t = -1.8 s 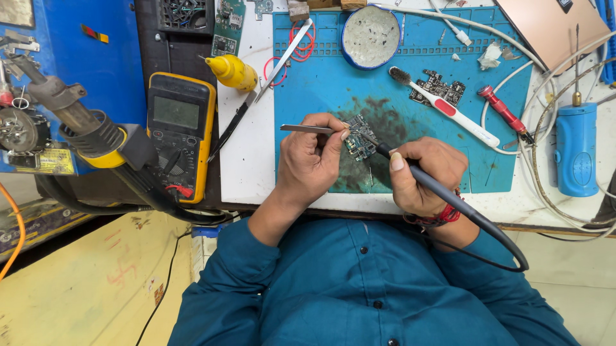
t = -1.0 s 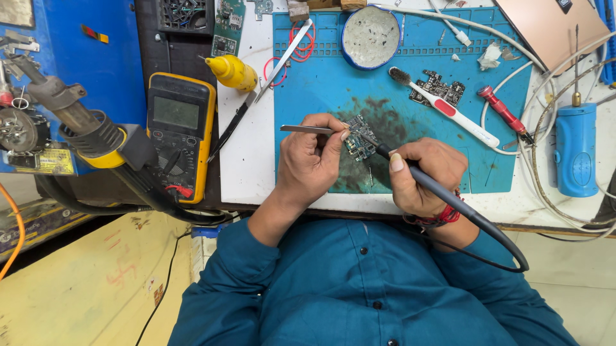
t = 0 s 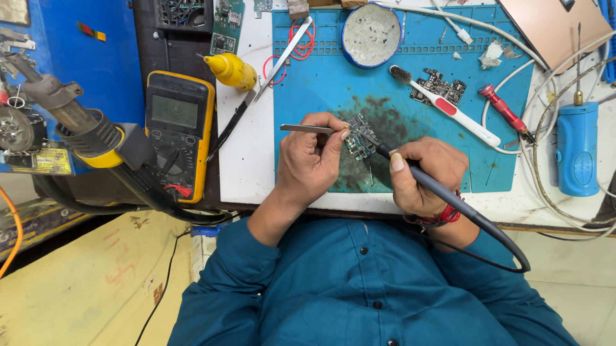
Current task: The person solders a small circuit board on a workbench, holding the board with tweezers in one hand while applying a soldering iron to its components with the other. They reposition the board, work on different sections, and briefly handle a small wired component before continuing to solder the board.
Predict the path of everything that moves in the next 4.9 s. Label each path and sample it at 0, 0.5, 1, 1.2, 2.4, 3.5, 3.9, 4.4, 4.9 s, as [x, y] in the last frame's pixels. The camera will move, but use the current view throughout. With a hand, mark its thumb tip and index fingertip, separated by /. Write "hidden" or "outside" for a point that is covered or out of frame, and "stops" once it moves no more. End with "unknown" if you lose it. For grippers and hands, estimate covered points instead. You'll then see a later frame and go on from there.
metal tweezers: [316, 129] [316, 129] [316, 129] [316, 129] [318, 132] [311, 109] [297, 85] [328, 23] [338, 21]
gray soldering iron: [429, 181] [431, 181] [431, 181] [433, 180] [437, 184] [439, 137] [392, 131] [439, 88] [484, 72]
left hand: [344, 129]/[340, 124] [345, 130]/[340, 125] [345, 129]/[341, 126] [345, 128]/[342, 125] [346, 132]/[343, 129] [338, 109]/[332, 104] [326, 84]/[318, 78] [361, 31]/[352, 21] [359, 49]/[358, 37]
right hand: [396, 152]/[401, 156] [395, 153]/[402, 157] [396, 152]/[401, 156] [398, 152]/[403, 156] [401, 153]/[406, 159] [411, 117]/[426, 104] [371, 125]/[375, 95] [415, 60]/[444, 19] [451, 65]/[439, 71]

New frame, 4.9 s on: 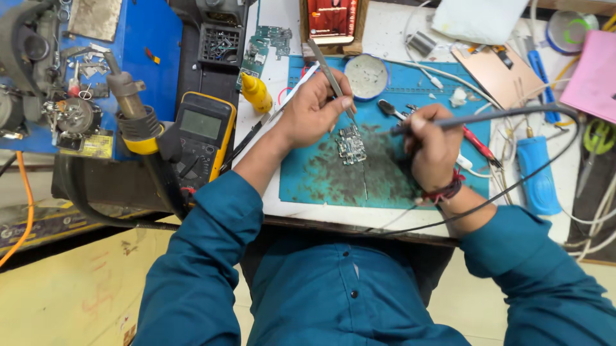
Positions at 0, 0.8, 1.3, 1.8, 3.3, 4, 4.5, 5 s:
metal tweezers: [332, 81] [348, 103] [347, 115] stops
gray soldering iron: [448, 123] [443, 159] [441, 171] stops
left hand: [348, 102]/[348, 93] [358, 131]/[358, 121] [354, 146]/[356, 136] stops
right hand: [422, 117]/[413, 122] [407, 160]/[403, 158] [400, 169]/[400, 165] [399, 169]/[399, 165] stops

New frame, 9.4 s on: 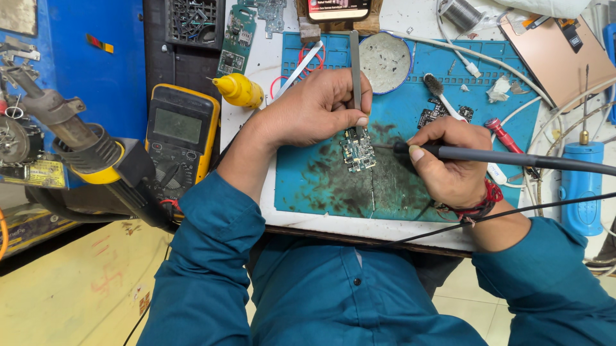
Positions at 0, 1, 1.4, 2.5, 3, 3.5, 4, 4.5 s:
metal tweezers: [356, 83] [357, 83] [357, 83] [330, 59] [339, 64] [324, 53] [352, 84] [355, 86]
left hand: [364, 122]/[367, 111] [365, 122]/[367, 110] [364, 123]/[366, 111] [356, 71]/[352, 65] [360, 76]/[360, 70] [357, 80]/[351, 67] [365, 122]/[367, 111] [364, 124]/[364, 114]

